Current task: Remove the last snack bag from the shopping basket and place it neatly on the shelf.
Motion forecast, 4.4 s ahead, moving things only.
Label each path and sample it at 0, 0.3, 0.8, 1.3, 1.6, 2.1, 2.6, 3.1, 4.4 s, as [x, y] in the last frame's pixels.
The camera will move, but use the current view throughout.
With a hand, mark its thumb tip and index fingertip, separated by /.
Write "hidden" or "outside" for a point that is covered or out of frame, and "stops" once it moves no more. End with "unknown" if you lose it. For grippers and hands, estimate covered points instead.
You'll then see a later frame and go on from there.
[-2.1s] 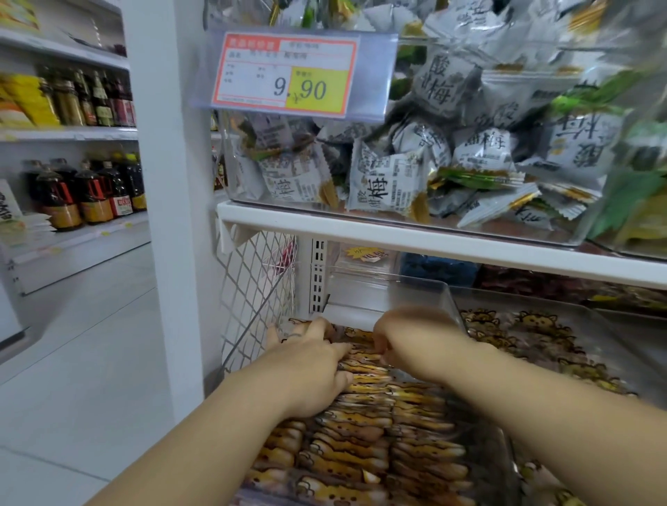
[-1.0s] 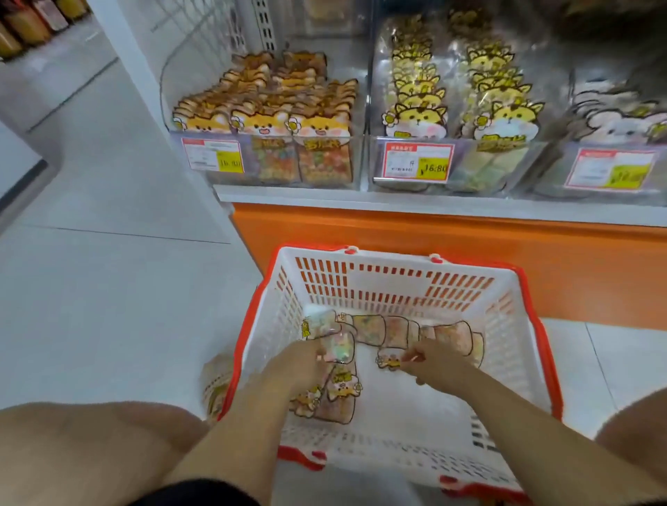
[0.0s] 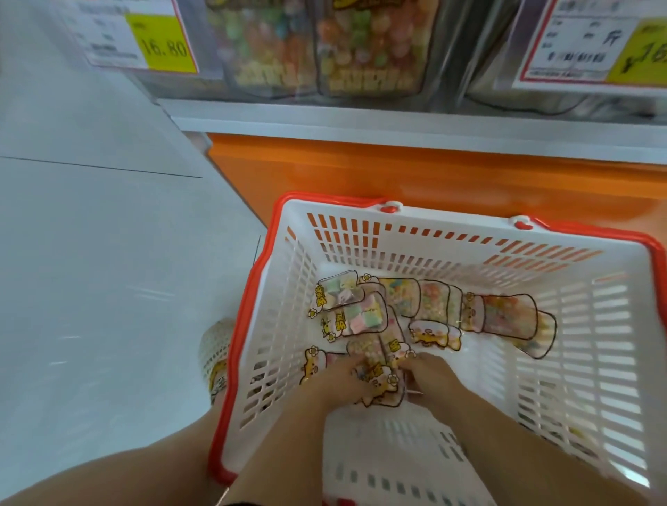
bunch of orange fox candy bags: [375, 367] [418, 368] [462, 367] outside [664, 428] [369, 225] hidden hidden hidden
left hand: [375, 391]/[364, 355] [422, 396]/[414, 359] [421, 339]/[415, 281] [576, 450]/[573, 372] [509, 365]/[528, 387] [347, 249]/[330, 227] [540, 254]/[590, 221] unknown
right hand: [399, 372]/[405, 376] [429, 369]/[444, 365] [486, 356]/[467, 323] outside [666, 300]/[660, 228] outside [550, 403]/[558, 330] [625, 308]/[571, 137] unknown

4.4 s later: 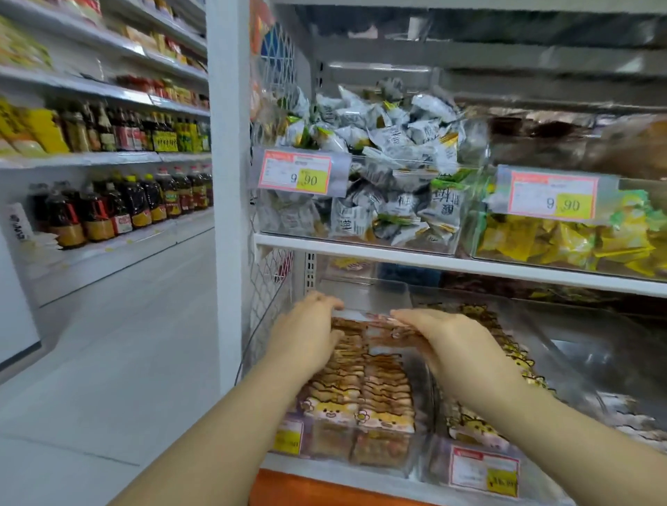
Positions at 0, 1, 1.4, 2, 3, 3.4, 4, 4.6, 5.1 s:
left hand: [343, 331]/[345, 302] [346, 344]/[355, 342] [344, 341]/[341, 339] [338, 332]/[345, 325] [321, 330]/[332, 333] stops
right hand: [412, 346]/[382, 313] [404, 321]/[372, 303] [400, 327]/[370, 309] [407, 330]/[373, 311] [410, 331]/[376, 312] [409, 328]/[376, 307] [402, 328]/[375, 308] [387, 334]/[376, 328] [366, 337]/[360, 324]

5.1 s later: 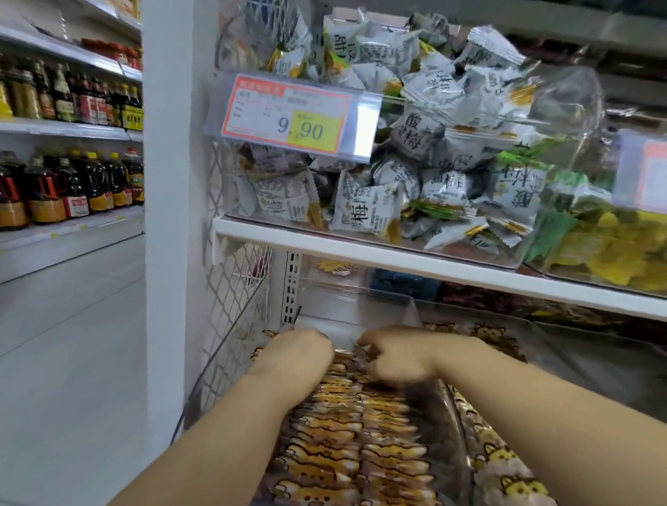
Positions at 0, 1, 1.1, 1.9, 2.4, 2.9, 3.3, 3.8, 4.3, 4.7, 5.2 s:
bunch of orange fox candy bags: [370, 365] [388, 348] [387, 343] [379, 350] [379, 351] [374, 370] [377, 365] [377, 365] [377, 365] hidden hidden
left hand: [304, 356]/[315, 357] [316, 361]/[339, 349] [311, 360]/[335, 349] [307, 360]/[330, 351] [306, 359]/[331, 353] [310, 360]/[327, 351] [305, 362]/[323, 355] outside outside outside outside
right hand: [362, 369]/[353, 348] [441, 366]/[410, 342] [442, 362]/[409, 340] [431, 356]/[404, 348] [435, 365]/[407, 363] [394, 363]/[391, 365] [382, 371]/[370, 340] outside outside outside outside

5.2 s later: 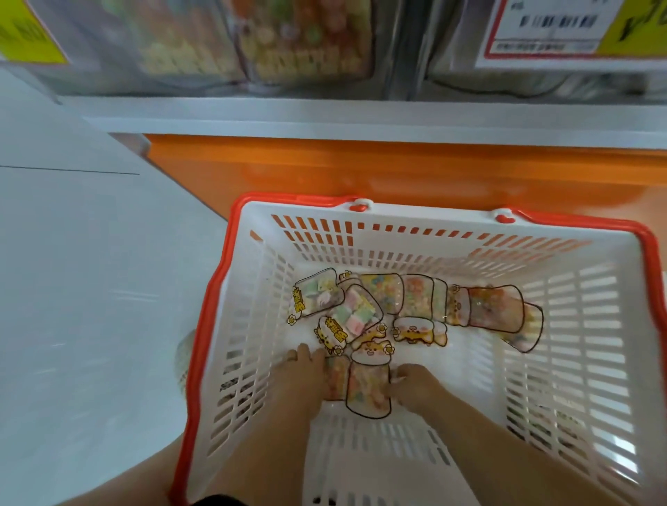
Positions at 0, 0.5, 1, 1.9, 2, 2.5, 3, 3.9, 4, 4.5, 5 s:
orange fox candy bag: [369, 382] [421, 373] [430, 362] [398, 324] [396, 323] [377, 339] [388, 353] hidden hidden hidden hidden
orange fox candy bag: [327, 378] [328, 378] [332, 391] [375, 310] [379, 313] [363, 336] [367, 335] hidden hidden hidden hidden
orange fox candy bag: [486, 308] [486, 308] [486, 308] [486, 308] [486, 308] [486, 308] [495, 292] [210, 405] hidden hidden outside
left hand: [314, 385]/[317, 357] [311, 381]/[311, 349] [319, 374]/[326, 374] [369, 272]/[361, 263] [389, 287]/[380, 285] [368, 331]/[371, 323] [367, 331]/[374, 332] unknown
right hand: [385, 397]/[389, 392] [430, 368]/[441, 382] [441, 349]/[439, 360] [389, 315]/[382, 318] [378, 320]/[381, 314] [480, 314]/[482, 312] [499, 326]/[497, 317] unknown

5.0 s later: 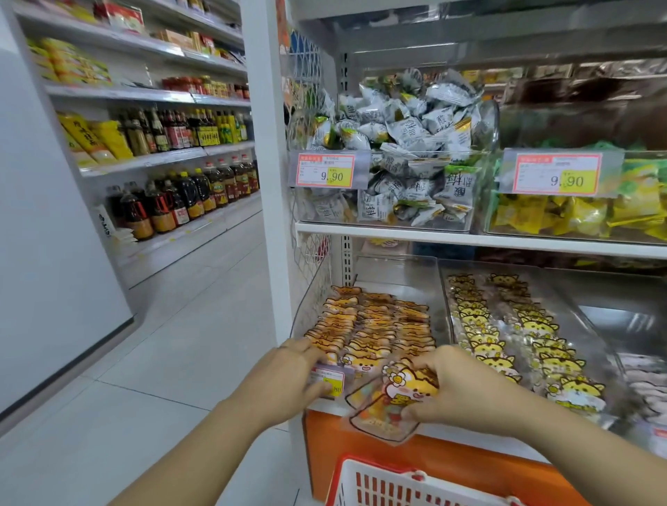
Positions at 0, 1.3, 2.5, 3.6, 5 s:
orange fox candy bag: [384, 402] [403, 401] [410, 374] [405, 378] [406, 372]
orange fox candy bag: [370, 399] [390, 393] [406, 370] [407, 372] hidden
orange fox candy bag: [394, 400] [409, 399] [411, 371] [406, 375] [406, 372]
left hand: [334, 382]/[332, 352] [344, 366]/[330, 371] [351, 349]/[350, 368] [384, 373]/[375, 378] [387, 357]/[369, 363]
right hand: [397, 417]/[420, 405] [406, 406]/[425, 387] [412, 370]/[424, 354] [438, 347]/[430, 345] [436, 381]/[432, 371]

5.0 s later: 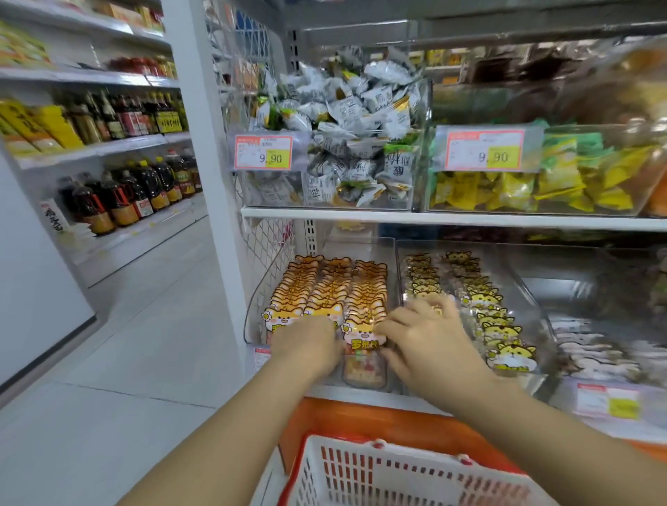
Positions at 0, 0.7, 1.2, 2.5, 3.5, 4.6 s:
orange fox candy bag: hidden hidden outside outside outside [355, 462]
orange fox candy bag: hidden outside outside outside outside [361, 460]
orange fox candy bag: hidden outside outside outside outside [368, 464]
left hand: [343, 339]/[327, 346] outside outside outside outside [366, 478]/[359, 427]
right hand: [386, 359]/[382, 349] outside outside outside outside [429, 464]/[378, 425]

